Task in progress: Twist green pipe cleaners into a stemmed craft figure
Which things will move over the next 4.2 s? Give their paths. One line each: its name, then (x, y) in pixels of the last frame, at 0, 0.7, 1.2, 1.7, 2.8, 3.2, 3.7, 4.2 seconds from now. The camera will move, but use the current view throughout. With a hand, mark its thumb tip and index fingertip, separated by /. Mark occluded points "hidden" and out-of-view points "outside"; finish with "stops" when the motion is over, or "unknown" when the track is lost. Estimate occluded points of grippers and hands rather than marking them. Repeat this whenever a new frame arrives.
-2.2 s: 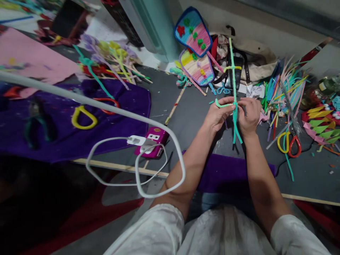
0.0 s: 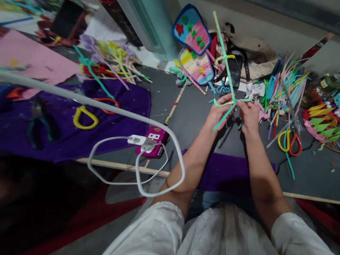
green and yellow pipe cleaner figure: (231, 83) (237, 84) (238, 79) (241, 77) (238, 78) (234, 78) (237, 75) (229, 78)
left hand: (236, 104)/(233, 96) (237, 99)/(232, 99) (232, 99)/(228, 99) (232, 103)/(229, 102) (231, 97)/(228, 99) (228, 96)/(226, 97) stops
right hand: (238, 98)/(239, 107) (242, 97)/(239, 103) (243, 98)/(240, 101) (244, 99)/(240, 100) (239, 100)/(237, 99) (234, 100)/(234, 99) (238, 100)/(239, 100) (238, 98)/(235, 104)

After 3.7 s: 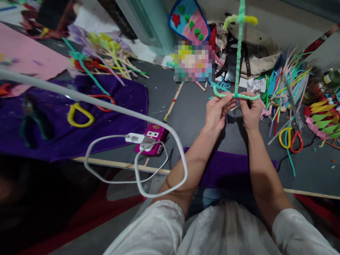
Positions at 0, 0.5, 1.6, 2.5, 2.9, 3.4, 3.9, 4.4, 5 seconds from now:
green and yellow pipe cleaner figure: (238, 69) (230, 73) (241, 77) (241, 78) (238, 81) (238, 82) (238, 86) (236, 88) (233, 86)
left hand: (232, 92)/(228, 94) (231, 92)/(225, 93) (235, 98)/(231, 98) (232, 100)/(228, 98) (234, 102)/(232, 100) (236, 101)/(231, 100) stops
right hand: (239, 96)/(240, 96) (239, 94)/(236, 100) (240, 96)/(242, 98) (238, 97)/(240, 99) (239, 97)/(240, 100) (238, 97)/(239, 101) (239, 98)/(238, 99) (235, 99)/(234, 101) (243, 96)/(242, 95)

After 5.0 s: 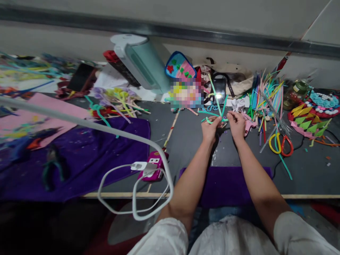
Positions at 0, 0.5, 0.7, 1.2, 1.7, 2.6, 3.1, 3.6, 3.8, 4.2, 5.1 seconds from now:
green and yellow pipe cleaner figure: (219, 108) (220, 104) (219, 104) (217, 104) (216, 104) (214, 105) (213, 103) (217, 102) (217, 102) (214, 103) (217, 99)
right hand: (228, 114)/(228, 113) (227, 115)/(226, 117) (227, 115)/(227, 117) (226, 115)/(226, 117) (228, 114)/(226, 116) (227, 113)/(231, 112) (221, 116)/(224, 121) (227, 114)/(231, 113) (227, 113)/(230, 115) (230, 114)/(232, 116) (234, 112)/(237, 113)

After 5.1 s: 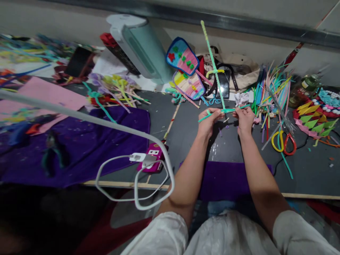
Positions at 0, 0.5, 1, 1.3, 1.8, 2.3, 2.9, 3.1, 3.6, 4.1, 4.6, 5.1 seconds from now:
green and yellow pipe cleaner figure: (220, 92) (226, 90) (226, 89) (218, 93) (220, 93) (222, 95) (215, 95) (217, 93) (220, 93) (218, 93) (214, 93) (213, 92)
left hand: (221, 111)/(219, 111) (216, 107)/(214, 106) (216, 108)/(215, 107) (218, 111)/(216, 110) (218, 114)/(217, 111) (218, 114)/(219, 109) (223, 111)/(219, 112) (225, 111)/(222, 111) (225, 113)/(222, 113) (226, 112)/(225, 112) (223, 111)/(221, 111) (223, 111)/(221, 110)
right hand: (237, 107)/(241, 107) (240, 105)/(244, 107) (240, 105)/(244, 106) (236, 106)/(240, 103) (238, 105)/(241, 104) (240, 105)/(244, 104) (230, 107)/(234, 106) (224, 111)/(227, 112) (230, 112)/(229, 112) (229, 109)/(228, 110) (235, 106)/(236, 109) (235, 105)/(237, 109)

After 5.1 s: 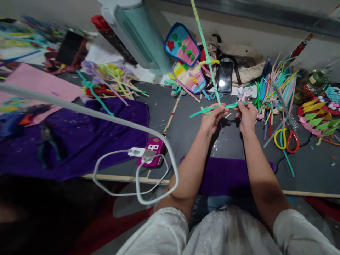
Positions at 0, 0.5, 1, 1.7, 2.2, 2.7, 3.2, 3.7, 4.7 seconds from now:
green and yellow pipe cleaner figure: (215, 86) (216, 85) (223, 84) (217, 86) (218, 85) (217, 84) (223, 84) (223, 85) (226, 84)
right hand: (238, 100)/(240, 104) (237, 100)/(240, 105) (238, 101)/(238, 105) (236, 102)/(236, 105) (233, 104)/(233, 102) (239, 102)/(241, 104) (239, 100)/(241, 105) (238, 103)/(238, 105) (237, 108)/(232, 100)

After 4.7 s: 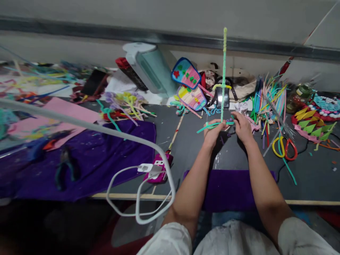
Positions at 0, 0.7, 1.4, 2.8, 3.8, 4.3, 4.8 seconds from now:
green and yellow pipe cleaner figure: (223, 101) (215, 103) (231, 104) (224, 101) (228, 103) (219, 100) (214, 101)
right hand: (235, 121)/(230, 114) (236, 116)/(238, 118) (235, 119)/(235, 120) (234, 118)/(234, 121) (233, 118)/(233, 120) (232, 116)/(233, 119) (230, 114)/(232, 117)

